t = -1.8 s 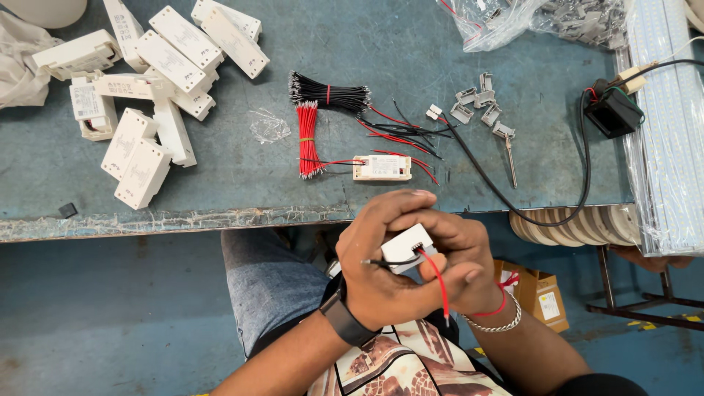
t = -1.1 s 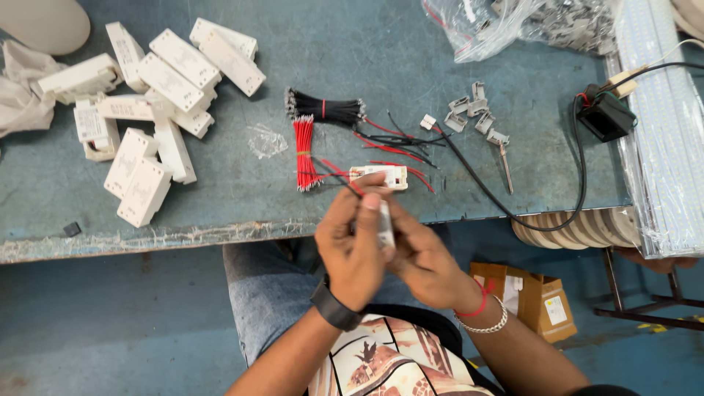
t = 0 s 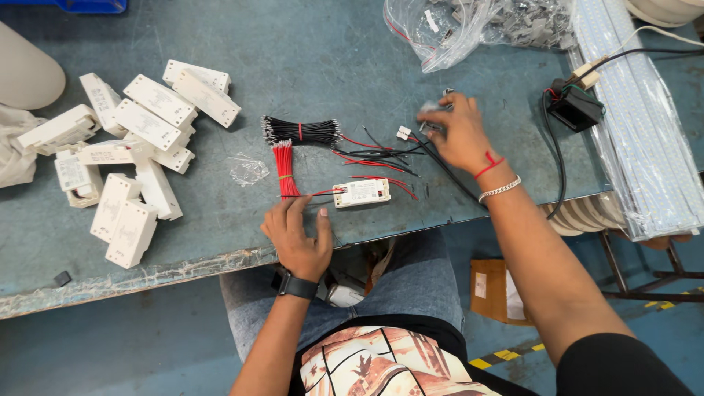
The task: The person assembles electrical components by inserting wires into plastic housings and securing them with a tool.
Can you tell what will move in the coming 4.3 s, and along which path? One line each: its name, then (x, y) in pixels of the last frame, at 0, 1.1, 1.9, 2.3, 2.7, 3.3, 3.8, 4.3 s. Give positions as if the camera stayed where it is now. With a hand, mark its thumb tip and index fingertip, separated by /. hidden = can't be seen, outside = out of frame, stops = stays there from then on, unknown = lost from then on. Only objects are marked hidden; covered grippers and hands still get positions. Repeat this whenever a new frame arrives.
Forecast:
white plastic driver housing: (362, 194) (368, 214) (363, 219) (355, 223) (354, 230) (349, 227) (354, 287) (360, 296)
grey plastic end cap: (429, 126) (392, 188) (374, 205) (342, 231) (336, 241) (336, 234) hidden hidden
grey plastic end cap: (430, 110) (377, 108) stops
left hand: (323, 212)/(309, 196) (343, 220)/(340, 214) (341, 230)/(342, 228) (338, 231)/(339, 227) (339, 233)/(336, 229) (339, 230)/(338, 229) (424, 315)/(341, 226) (424, 332)/(334, 237)
right hand: (430, 134)/(424, 117) (408, 187)/(394, 174) (375, 214)/(372, 201) (360, 238)/(337, 213) (361, 241)/(337, 225) (353, 247)/(335, 219) (371, 303)/(353, 250) (372, 326)/(362, 263)

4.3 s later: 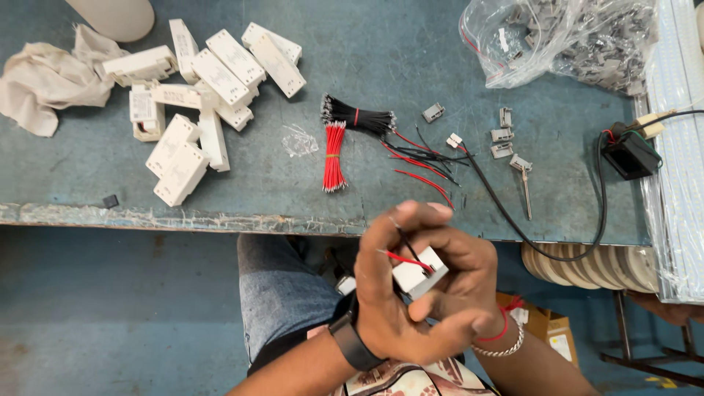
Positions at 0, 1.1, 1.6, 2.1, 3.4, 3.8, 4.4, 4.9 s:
white plastic driver housing: (419, 273) (417, 87) (409, 6) stops
white plastic driver housing: (277, 65) (277, 65) (277, 65) (278, 78) (419, 212) (425, 214) stops
white plastic driver housing: (277, 43) (277, 43) (277, 43) (262, 47) (292, 54) stops
small metal screwdriver: (526, 195) (526, 195) (526, 195) (526, 195) (526, 195) (534, 183) (540, 194) (540, 194)
short red wire: hidden hidden hidden hidden (418, 144) (418, 144) (424, 148) (405, 159)
left hand: (478, 319)/(407, 212) (304, 185)/(283, 168) (316, 187)/(297, 169) (319, 184)/(303, 167) (410, 231)/(404, 196) (409, 192)/(412, 175) (406, 178)/(410, 170) (405, 175)/(408, 171)
right hand: (418, 309)/(411, 251) (402, 99)/(414, 66) (375, 53)/(378, 31) (276, 110)/(256, 74) (462, 206)/(458, 181) (514, 176)/(525, 169) (444, 176)/(450, 179) (450, 182)/(448, 186)

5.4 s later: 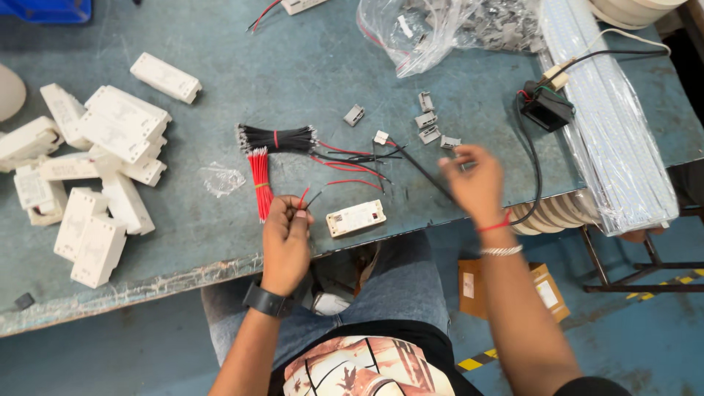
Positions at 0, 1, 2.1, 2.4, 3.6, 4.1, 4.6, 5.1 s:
white plastic driver housing: (355, 218) (344, 223) (345, 224) (343, 223) (341, 223) (360, 215) stops
small metal screwdriver: (464, 165) (343, 200) (341, 204) (343, 202) (332, 209) (413, 148) (421, 148) (429, 148)
grey plastic end cap: (450, 142) (450, 142) (450, 142) (450, 142) (450, 142) (450, 142) (452, 142) (444, 112)
short red wire: (303, 200) (320, 214) (325, 211) (319, 205) (324, 222) (333, 214) stops
short black wire: (312, 201) (317, 223) (326, 221) (321, 227) (327, 229) (330, 226) stops
left hand: (302, 211)/(305, 207) (318, 225)/(315, 224) (322, 217)/(319, 214) (311, 223)/(316, 208) (320, 226)/(317, 225) (331, 218)/(327, 219) stops
right hand: (444, 161)/(456, 151) (348, 203)/(347, 179) (345, 204)/(346, 183) (347, 202)/(346, 178) (339, 209)/(331, 196) (405, 167)/(420, 134) (440, 143)/(449, 134) (440, 119)/(452, 108)

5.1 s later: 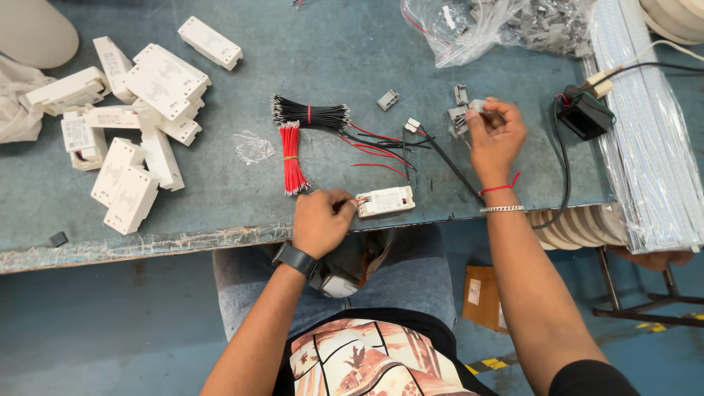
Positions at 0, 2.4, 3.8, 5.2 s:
white plastic driver housing: (385, 201) (364, 239) (370, 189) outside
white plastic driver housing: (210, 43) (210, 43) (210, 43) (368, 160)
grey plastic end cap: (477, 107) hidden (350, 177) outside
short red wire: (354, 200) hidden (315, 162) hidden
left hand: (354, 200)/(353, 200) (403, 230)/(358, 203) (322, 176)/(319, 172) (273, 168)/(262, 158)
right hand: (472, 114)/(485, 105) (422, 255)/(380, 238) (365, 207)/(370, 167) (392, 165)/(385, 147)

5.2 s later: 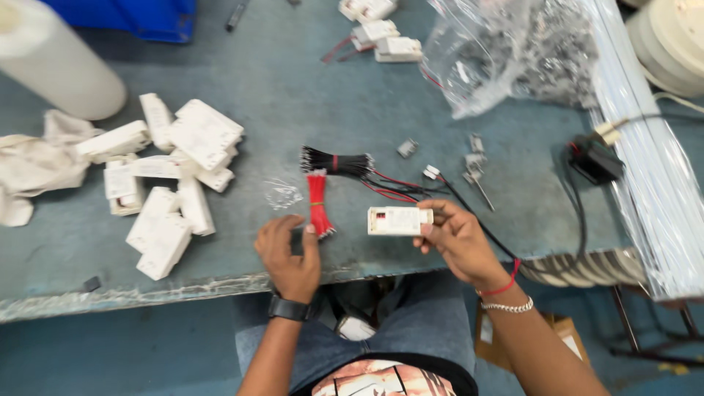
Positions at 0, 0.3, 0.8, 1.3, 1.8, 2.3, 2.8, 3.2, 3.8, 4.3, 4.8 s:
white plastic driver housing: (400, 221) (434, 238) (414, 248) (411, 243) (404, 246) (402, 248) (402, 248) (402, 248) (402, 248) (397, 248) (392, 249)
small metal screwdriver: (483, 191) (483, 191) (483, 191) (483, 191) (483, 191) (483, 191) (483, 191) (495, 182) (495, 192) (402, 227) (395, 232)
short red wire: hidden hidden (405, 186) (401, 192) (392, 190) (393, 229) (384, 233) (378, 237) (368, 242) (371, 245) hidden
short black wire: hidden hidden hidden (415, 190) (395, 196) (396, 232) (383, 235) (373, 238) (369, 248) (371, 251) hidden
left hand: (310, 228)/(302, 218) (388, 256)/(375, 236) (402, 247)/(401, 235) (391, 233)/(387, 232) (390, 233)/(385, 233) (385, 210)/(398, 206) (396, 237)/(405, 234) (361, 241)/(363, 239) (370, 246)/(366, 243) (370, 248)/(366, 247) (374, 244)/(368, 246)
right hand: (424, 227)/(416, 209) (447, 256)/(447, 240) (423, 267)/(420, 263) (426, 192)/(431, 192) (411, 206)/(409, 200) (400, 237)/(396, 237) (406, 240)/(411, 230) (494, 169)/(499, 165) (498, 183)/(496, 177) (404, 229)/(404, 204) (399, 233)/(395, 215)

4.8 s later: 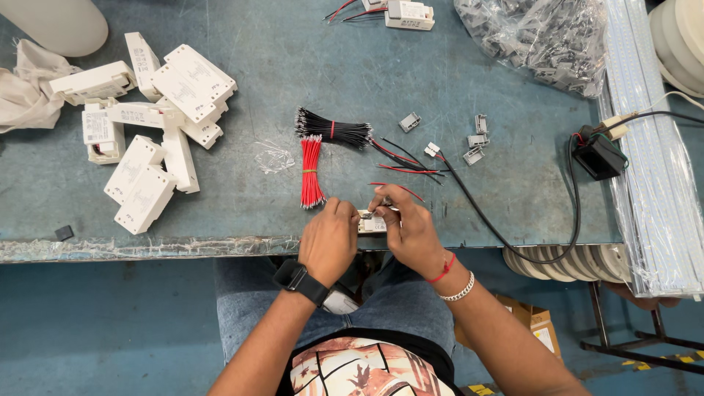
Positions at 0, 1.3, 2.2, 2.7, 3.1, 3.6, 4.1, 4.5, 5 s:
white plastic driver housing: (375, 222) (382, 218) (381, 219) (379, 221) (388, 211) (383, 213) (375, 210) (370, 218) (361, 221)
small metal screwdriver: (380, 206) (387, 201) (385, 202) (380, 202) (510, 148) (554, 188) (554, 188) (554, 188) hidden
grey plastic end cap: (473, 156) (473, 156) (473, 156) (473, 156) (473, 156) (477, 151) (411, 191) (358, 222) (349, 230)
short red wire: hidden hidden hidden hidden (363, 210) (357, 211) (347, 212) hidden hidden
left hand: (356, 216)/(350, 218) (343, 204)/(350, 177) (354, 214)/(357, 206) (356, 220)/(363, 202) (358, 214)/(354, 210) (348, 217)/(352, 214) (344, 216)/(344, 210) (339, 221)/(344, 210) (338, 224)/(332, 204)
right hand: (383, 207)/(381, 187) (389, 200)/(394, 173) (389, 203)/(387, 179) (385, 206)/(380, 186) (498, 160)/(514, 138) (459, 156)/(476, 148) (411, 200)/(405, 179) (364, 237)/(349, 209) (355, 235)/(345, 206)

